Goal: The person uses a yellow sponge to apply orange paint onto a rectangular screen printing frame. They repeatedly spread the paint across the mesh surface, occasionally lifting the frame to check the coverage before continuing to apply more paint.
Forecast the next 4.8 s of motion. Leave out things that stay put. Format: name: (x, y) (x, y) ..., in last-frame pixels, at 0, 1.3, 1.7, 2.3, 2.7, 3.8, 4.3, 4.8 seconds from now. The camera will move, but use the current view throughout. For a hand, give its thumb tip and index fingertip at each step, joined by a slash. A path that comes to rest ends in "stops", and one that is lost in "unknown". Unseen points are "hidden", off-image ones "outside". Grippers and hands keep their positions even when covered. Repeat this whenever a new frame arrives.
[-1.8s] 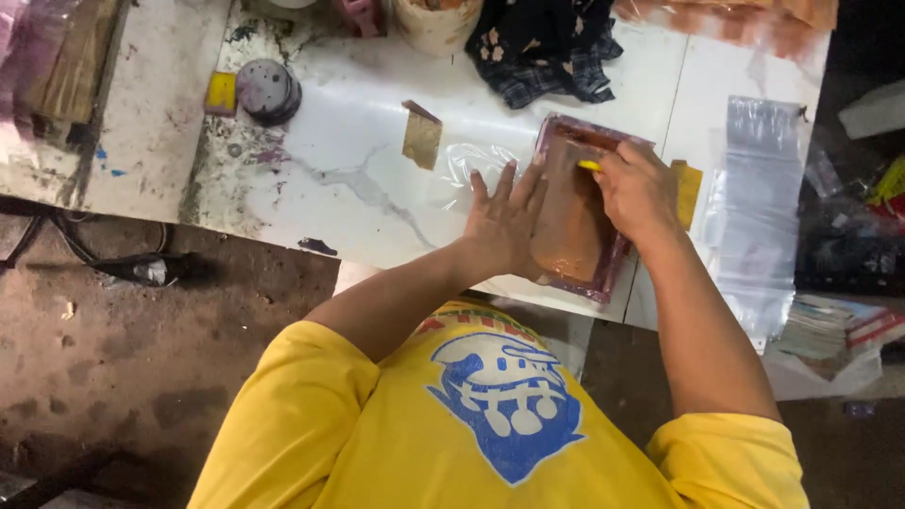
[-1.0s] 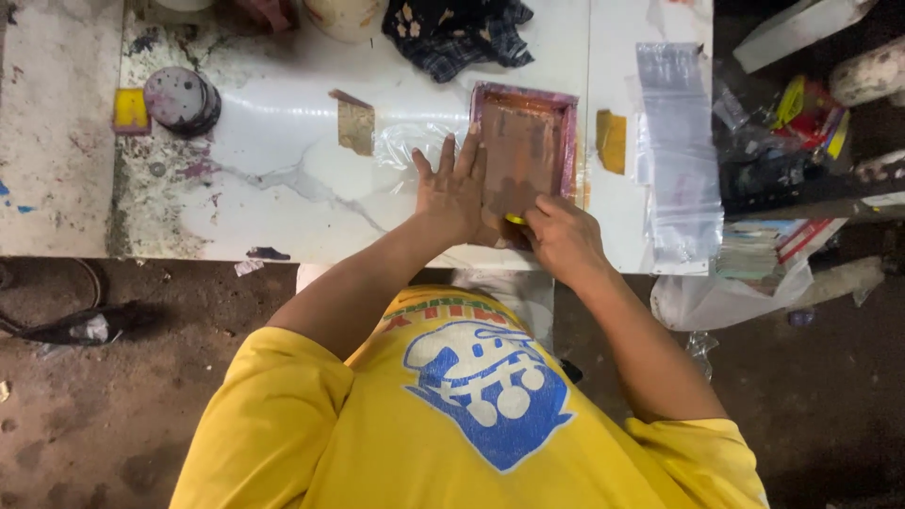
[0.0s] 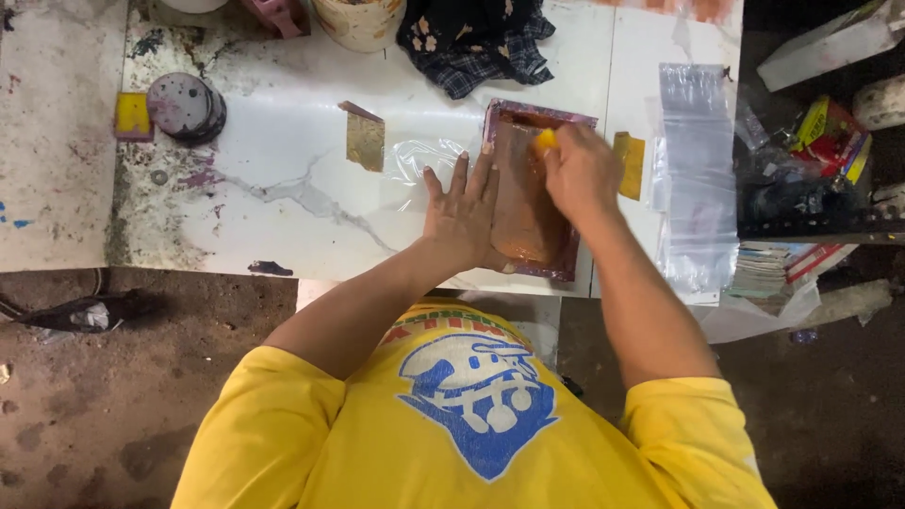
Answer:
yellow sponge squeegee: (544, 143) (523, 263) (532, 262) stops
left hand: (518, 269)/(495, 172) (496, 272)/(490, 176) (453, 224)/(420, 157) (454, 227)/(427, 167) (451, 226)/(425, 165) (489, 188)/(469, 172) (479, 186)/(463, 181) (482, 180)/(465, 183)
right hand: (549, 150)/(555, 155) (527, 280)/(529, 263) (588, 256)/(592, 244) (581, 252)/(587, 242) (580, 250)/(587, 238) (658, 238)/(657, 171) (653, 247)/(672, 179) (630, 243)/(654, 171)

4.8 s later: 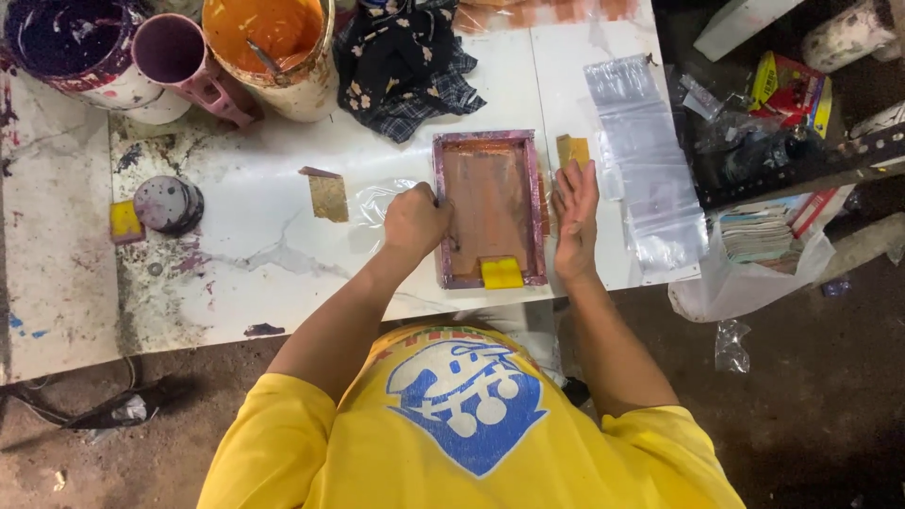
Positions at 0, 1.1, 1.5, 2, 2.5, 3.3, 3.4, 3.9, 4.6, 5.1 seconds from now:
yellow sponge squeegee: (501, 271) (404, 297) (412, 293) (432, 278) (437, 270) (439, 270) (445, 271) (440, 277) (434, 265) (450, 276)
pink screen printing frame: (489, 209) (399, 223) (402, 220) (419, 209) (428, 204) (436, 201) (444, 203) (439, 210) (430, 199) (456, 205)
left hand: (445, 207)/(430, 212) (351, 221)/(337, 233) (354, 227)/(344, 231) (375, 217)/(361, 220) (384, 212)/(371, 212) (393, 217)/(381, 206) (401, 217)/(391, 205) (394, 229)/(387, 214) (386, 220)/(378, 204) (410, 227)/(400, 205)
right hand: (581, 234)/(595, 163) (564, 236)/(580, 167) (527, 240)/(527, 220) (482, 285)/(483, 264) (479, 276)/(487, 250) (481, 281)/(492, 258) (488, 282)/(500, 260) (487, 284)/(497, 263) (478, 275)/(486, 252) (506, 269)/(510, 261)

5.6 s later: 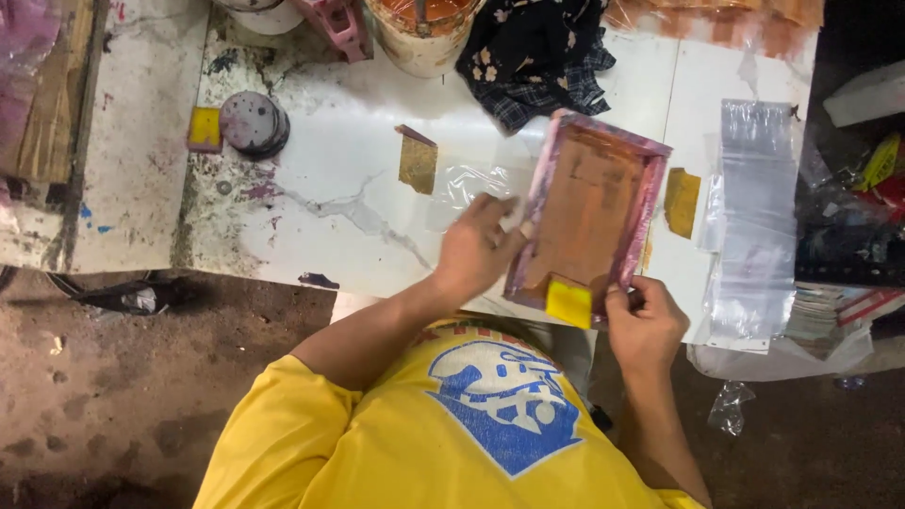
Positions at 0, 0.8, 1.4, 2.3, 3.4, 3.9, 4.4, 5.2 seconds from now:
yellow sponge squeegee: (568, 301) (546, 306) (539, 290) (511, 282) (519, 278) (544, 294) (569, 309) (520, 291)
pink screen printing frame: (587, 216) (558, 229) (562, 208) (522, 208) (533, 206) (555, 214) (581, 222) (529, 215)
left hand: (526, 230)/(516, 205) (500, 247)/(492, 225) (488, 243)/(495, 221) (460, 245)/(462, 222) (472, 246)/(474, 217) (488, 229)/(490, 218) (508, 105)/(516, 104) (473, 243)/(469, 226)
right hand: (617, 286)/(627, 285) (587, 289)/(595, 284) (591, 273)/(598, 271) (561, 278)/(568, 264) (560, 277)/(572, 262) (584, 282)/(592, 273) (615, 293)/(622, 283) (564, 278)/(569, 270)

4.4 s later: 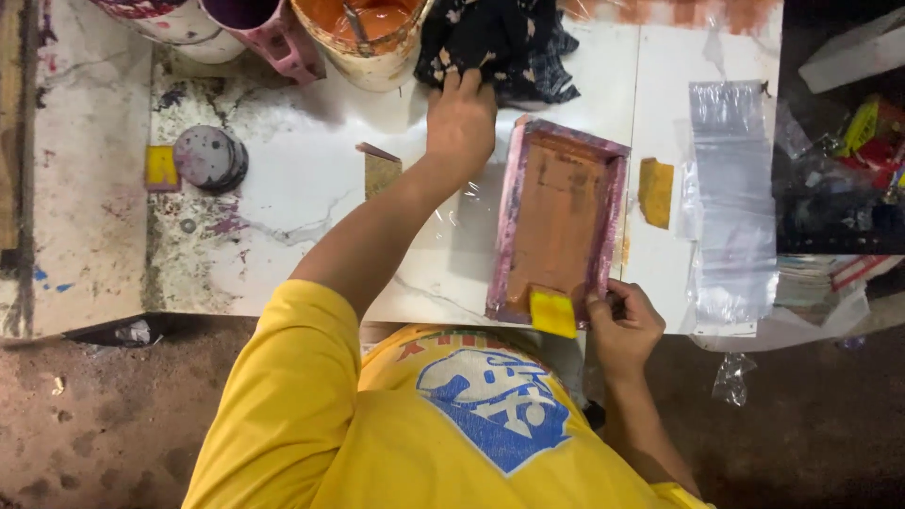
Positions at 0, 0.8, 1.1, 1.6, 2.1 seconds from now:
yellow sponge squeegee: (553, 312) (499, 302) (490, 299) (495, 293) (493, 291)
pink screen printing frame: (557, 223) (500, 224) (493, 222) (498, 218) (498, 214)
left hand: (472, 110)/(480, 107) (447, 258)/(442, 240) (433, 256)/(434, 233) (438, 254)/(439, 229) (436, 249)/(439, 226)
right hand: (597, 293)/(603, 282) (543, 284)/(546, 276) (529, 281)/(542, 272) (541, 278)/(547, 270) (542, 281)/(551, 265)

